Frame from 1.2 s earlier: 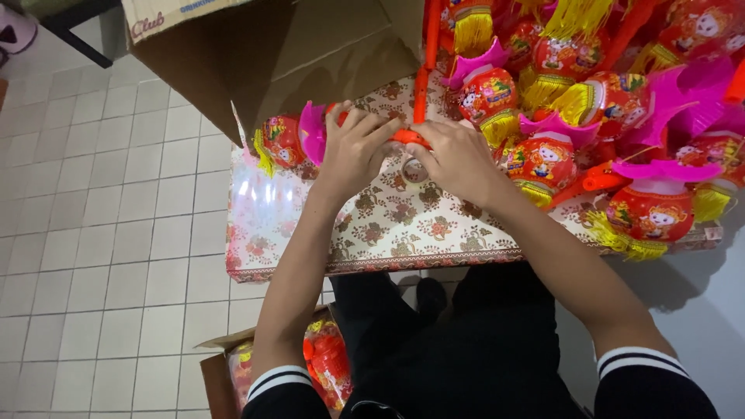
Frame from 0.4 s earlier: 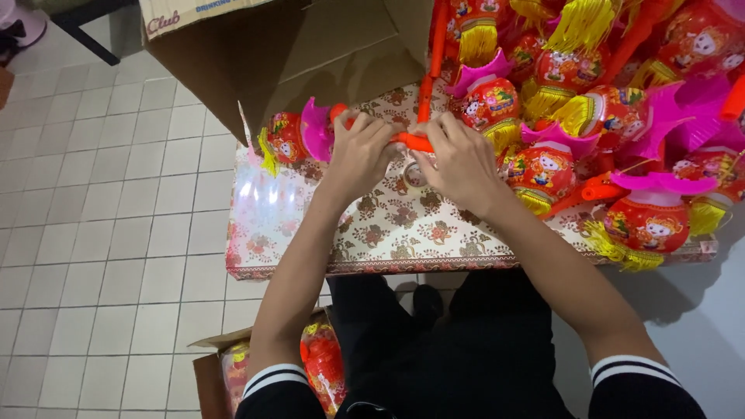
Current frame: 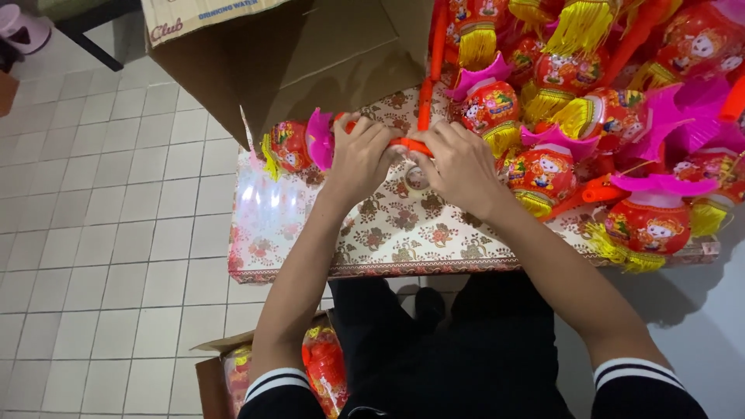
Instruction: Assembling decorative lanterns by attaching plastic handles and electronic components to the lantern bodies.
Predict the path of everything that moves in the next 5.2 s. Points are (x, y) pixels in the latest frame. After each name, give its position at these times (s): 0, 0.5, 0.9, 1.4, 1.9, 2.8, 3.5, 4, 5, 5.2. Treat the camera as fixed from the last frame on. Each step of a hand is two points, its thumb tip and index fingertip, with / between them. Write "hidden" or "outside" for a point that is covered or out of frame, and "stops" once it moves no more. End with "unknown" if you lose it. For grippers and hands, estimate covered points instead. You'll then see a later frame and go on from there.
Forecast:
orange lantern handle stem: (370, 132) (370, 135) (370, 137) (373, 136) (371, 137) (368, 140) (360, 141) stops
orange handle battery sleeve: (421, 148) (422, 147) (423, 152) (427, 150) (426, 153) (422, 152) (430, 148) (436, 178) (437, 171) (428, 183)
blue AA battery: hidden hidden hidden hidden hidden hidden hidden (419, 181) (403, 178) (403, 178)
left hand: (406, 149)/(398, 138) (408, 157)/(393, 144) (404, 145)/(392, 147) (407, 152)/(404, 138) (405, 140)/(395, 144) (400, 140)/(388, 156) (388, 134)/(383, 150) (398, 141)/(390, 143) (401, 148)/(391, 149) (398, 148)/(388, 148)
right hand: (416, 154)/(414, 141) (414, 152)/(413, 137) (411, 157)/(409, 143) (414, 156)/(415, 140) (410, 156)/(416, 143) (408, 159)/(411, 145) (415, 154)/(418, 141) (430, 184)/(418, 178) (422, 177)/(426, 166) (420, 192)/(416, 184)

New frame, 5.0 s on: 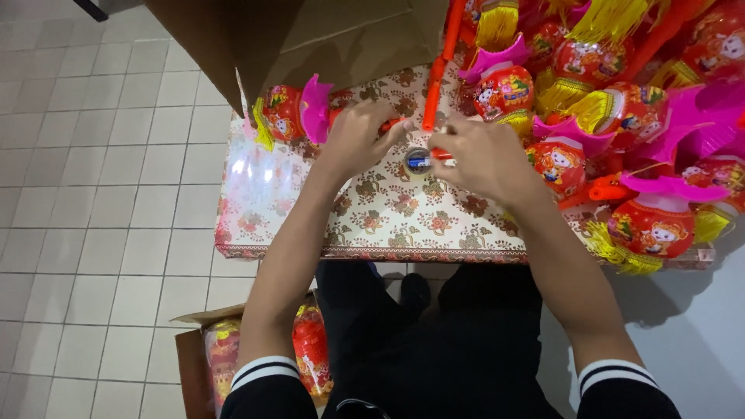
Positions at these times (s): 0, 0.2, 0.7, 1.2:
orange handle battery sleeve: (446, 154) (434, 167) (443, 157) (455, 152)
right hand: (430, 160)/(434, 148) (426, 175)/(421, 166) (438, 170)/(436, 152) (450, 168)/(441, 142)

